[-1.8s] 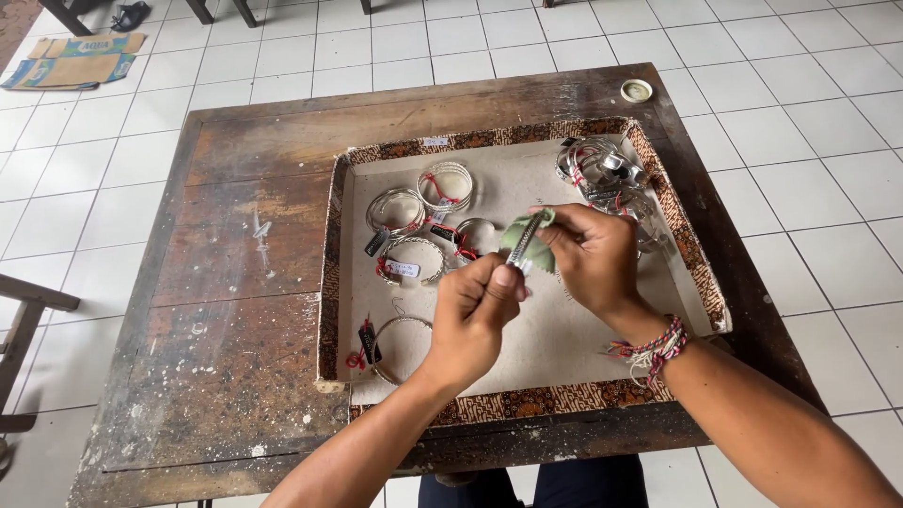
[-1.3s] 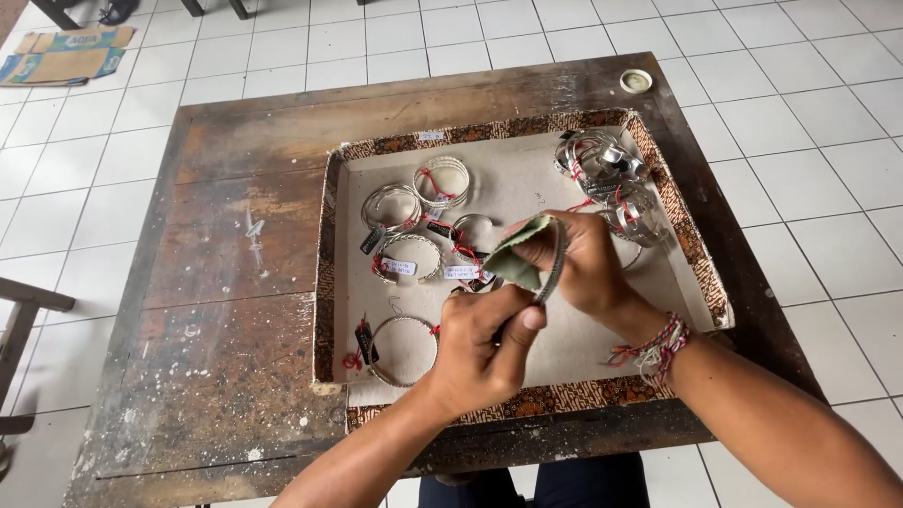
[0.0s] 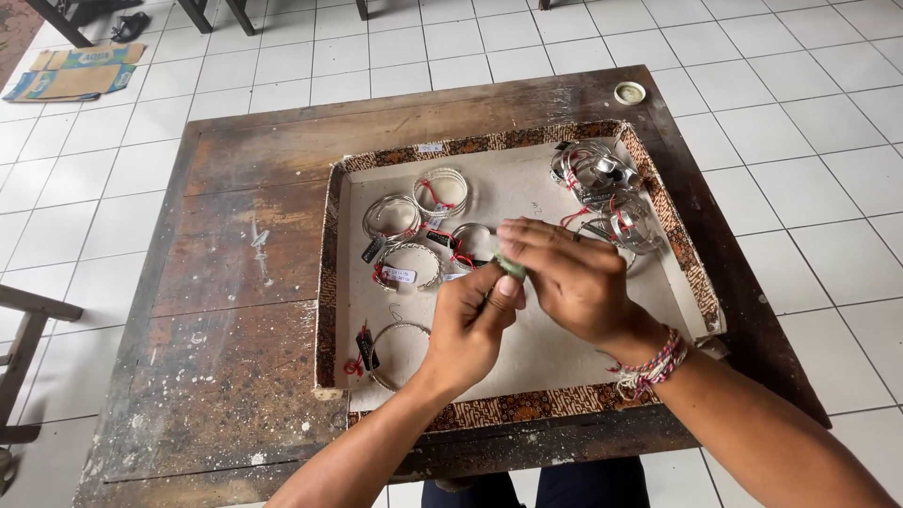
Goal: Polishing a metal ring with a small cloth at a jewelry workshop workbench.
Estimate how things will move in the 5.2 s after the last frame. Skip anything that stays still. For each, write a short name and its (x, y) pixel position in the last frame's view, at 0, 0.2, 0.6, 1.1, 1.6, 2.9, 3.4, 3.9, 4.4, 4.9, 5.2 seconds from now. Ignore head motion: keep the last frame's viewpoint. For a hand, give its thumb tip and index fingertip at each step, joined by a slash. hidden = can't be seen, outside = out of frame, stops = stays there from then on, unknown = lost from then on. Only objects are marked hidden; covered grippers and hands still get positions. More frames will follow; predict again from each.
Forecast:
small green polishing cloth: (511, 267) (511, 256) (527, 245) (521, 252) (523, 248) (537, 234) (527, 243) (534, 234) (537, 230) (538, 233) (522, 245)
large silver bangle: (528, 262) (526, 260) (510, 239) (502, 238) (504, 234) (536, 264) (523, 267) (534, 258) (512, 249) (514, 255) (515, 263)
left hand: (514, 280)/(527, 312) (519, 299)/(530, 319) (488, 268)/(516, 274) (472, 256)/(500, 278) (481, 262)/(501, 263) (528, 298)/(539, 327) (510, 272)/(535, 275) (519, 285)/(536, 302) (492, 265)/(514, 280) (496, 272)/(525, 279) (513, 271)/(524, 276)
right hand: (515, 251)/(503, 248) (508, 248)/(507, 263) (526, 229)/(524, 241) (520, 230)/(519, 242) (525, 225)/(522, 234) (553, 221)/(535, 216) (539, 235)/(519, 231) (556, 222)/(534, 212) (537, 220)/(529, 205) (541, 220)/(532, 208) (536, 232)/(517, 230)

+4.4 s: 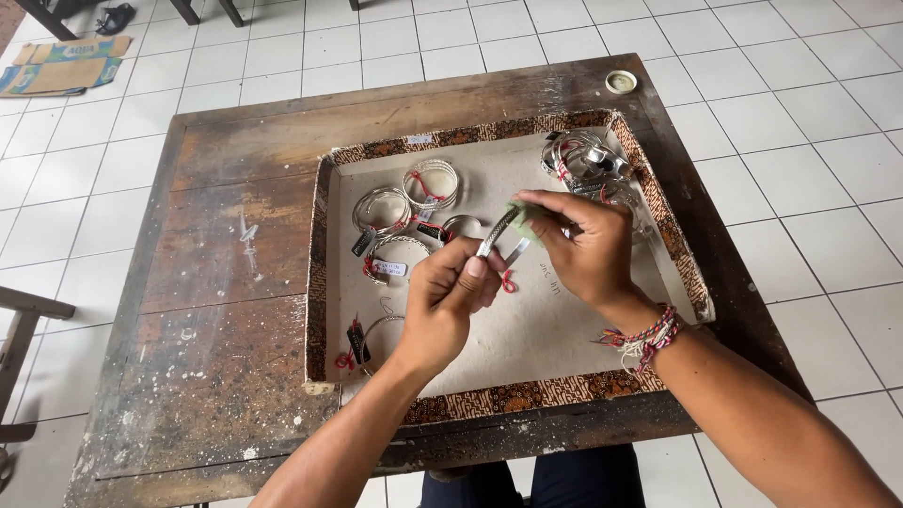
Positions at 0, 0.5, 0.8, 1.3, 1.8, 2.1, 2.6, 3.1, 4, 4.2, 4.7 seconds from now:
small green polishing cloth: (526, 220) (528, 223) (511, 236) (512, 237) (512, 233) (509, 237) (505, 239) (497, 261) (516, 227) (517, 224) (519, 217)
large silver bangle: (501, 240) (503, 246) (505, 254) (507, 260) (513, 253) (508, 260) (494, 260) (496, 286) (508, 251) (512, 248) (523, 241)
left hand: (481, 256)/(504, 271) (484, 263)/(514, 270) (503, 262)/(514, 267) (501, 263)/(519, 276) (491, 251)/(510, 290) (503, 259)/(516, 288) (490, 256)/(498, 284) (483, 260)/(490, 296) (485, 256)/(507, 286) (498, 267)/(506, 298) (498, 285)/(521, 290)
right hand: (527, 210)/(518, 195) (530, 210)/(522, 199) (526, 222)/(506, 221) (527, 224)/(510, 225) (527, 225)/(513, 220) (521, 226)/(504, 225) (523, 225)/(502, 227) (507, 251)/(488, 246) (535, 219)/(510, 207) (494, 258)/(478, 245) (514, 203)/(510, 230)

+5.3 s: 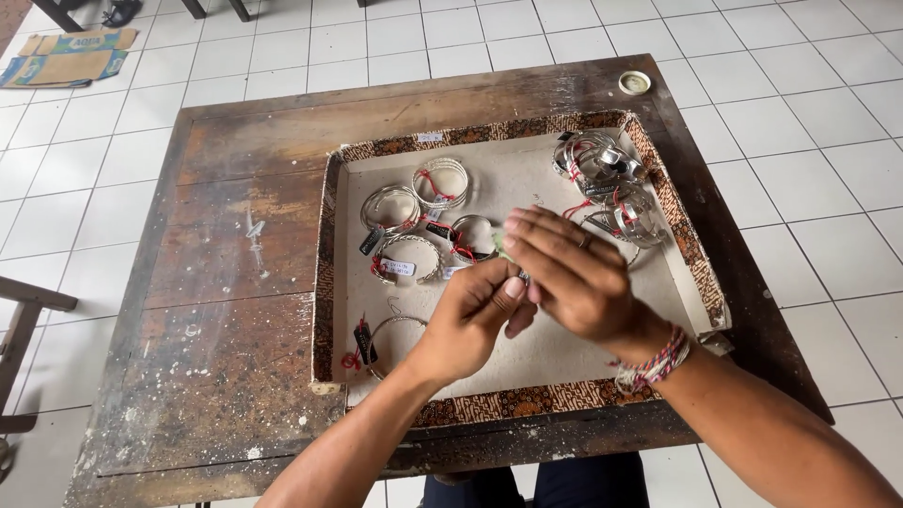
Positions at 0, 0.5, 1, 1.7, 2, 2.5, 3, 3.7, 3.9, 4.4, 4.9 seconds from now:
small green polishing cloth: (501, 241) (533, 226) (544, 221) (522, 231) (532, 237) (604, 168) (607, 167) (618, 158) (602, 166) (590, 177) (568, 195)
large silver bangle: (533, 253) (529, 262) (542, 258) (520, 250) (500, 252) (555, 177) (581, 168) (567, 167) stops
left hand: (525, 280)/(539, 304) (529, 280)/(544, 293) (525, 296)/(537, 316) (509, 276)/(526, 294) (472, 236)/(501, 250) (443, 215)/(454, 196) (464, 224)/(473, 203) (472, 201)/(481, 182) (487, 244)/(503, 239) (480, 257)/(476, 253) (478, 205)/(482, 227)
right hand: (514, 293)/(498, 244) (555, 217)/(531, 210) (547, 207)/(526, 199) (529, 224)/(509, 215) (529, 226)/(527, 221) (611, 149)/(609, 170) (607, 165)/(609, 164) (633, 148)/(629, 129) (611, 162)/(607, 146) (601, 172)/(592, 158) (586, 182)/(570, 167)

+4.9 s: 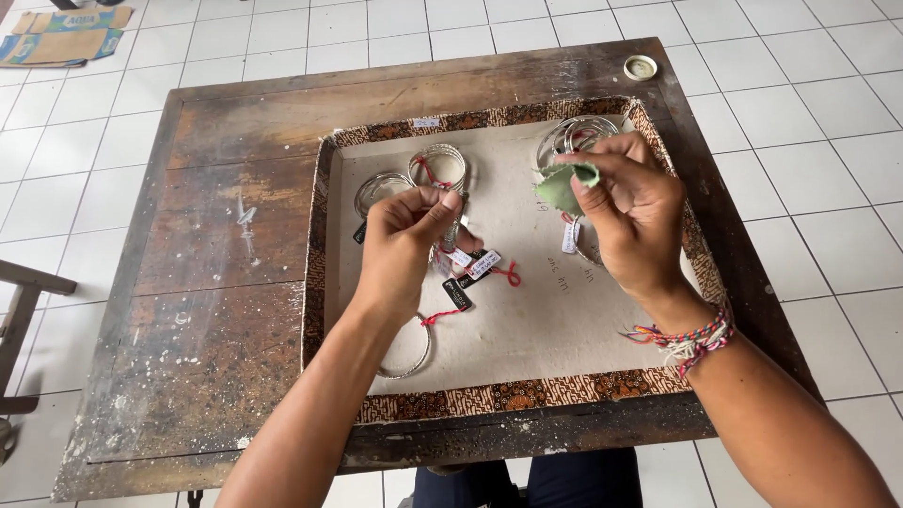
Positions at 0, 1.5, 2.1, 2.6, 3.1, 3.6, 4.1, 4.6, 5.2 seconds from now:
small green polishing cloth: (564, 186) (562, 167) (522, 240) (514, 292) (536, 296) (516, 235) (504, 219) (513, 226) (513, 225)
patterned silver cuff bracelet: (453, 226) (490, 217) (510, 253) (494, 270) (512, 266) (505, 248) (518, 238) (531, 241) (529, 240)
left hand: (470, 195)/(475, 218) (492, 233)/(513, 227) (509, 245)/(516, 271) (503, 265)/(505, 276) (517, 267)/(510, 287) (504, 237)/(514, 264) (523, 249)/(533, 268) (540, 265)/(546, 277) (538, 267)/(542, 279)
right hand: (583, 172)/(568, 156) (589, 164)/(576, 159) (532, 221)/(525, 225) (512, 276)/(508, 277) (523, 272)/(524, 281) (526, 216)/(514, 223) (531, 215)/(516, 211) (550, 219)/(528, 198) (540, 216)/(525, 203)

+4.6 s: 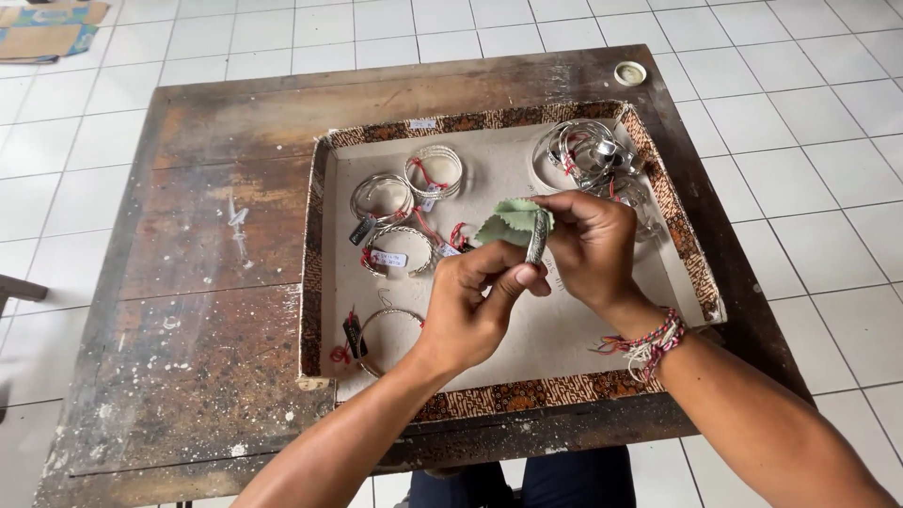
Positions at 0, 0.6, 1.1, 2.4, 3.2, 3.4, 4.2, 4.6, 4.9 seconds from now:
small green polishing cloth: (511, 224) (511, 223) (526, 257) (522, 236) (528, 219) (532, 200) (527, 233) (510, 251) (508, 255)
patterned silver cuff bracelet: (538, 238) (536, 238) hidden (533, 257) (509, 228) (488, 225) (497, 216) (500, 234) (504, 252)
left hand: (541, 263)/(547, 274) (540, 265)/(543, 276) (516, 256)/(511, 278) (531, 271)/(535, 291) (524, 252)/(521, 269) (486, 221)/(490, 253) (511, 235)/(487, 188) (516, 253)/(500, 266) (514, 249)/(504, 266)
right hand: (548, 218)/(527, 196) (537, 214)/(523, 202) (530, 260)/(525, 250) (546, 230)/(531, 233) (530, 207)/(526, 175) (548, 181)/(545, 176) (509, 244)/(510, 244) (514, 252)/(509, 248) (524, 247)/(512, 249)

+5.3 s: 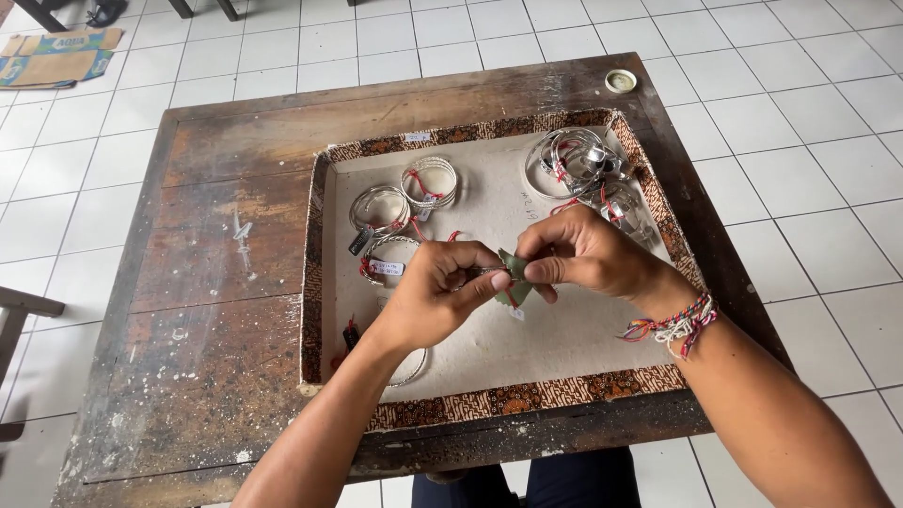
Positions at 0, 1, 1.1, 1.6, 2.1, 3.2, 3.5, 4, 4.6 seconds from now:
patterned silver cuff bracelet: (494, 272) (513, 281) (495, 274) (494, 274) (480, 280) (480, 283) (515, 282) stops
left hand: (515, 275)/(512, 289) (499, 281)/(494, 297) (504, 282)/(499, 295) (498, 268)/(493, 285) (510, 284)/(508, 294) stops
right hand: (519, 272)/(515, 277) (533, 261)/(528, 290) (517, 281)/(520, 293) (511, 281)/(510, 287) (511, 285)/(510, 286) (504, 291)/(509, 290) (526, 279)/(531, 283) (527, 278)/(534, 285) (529, 279)/(540, 286)

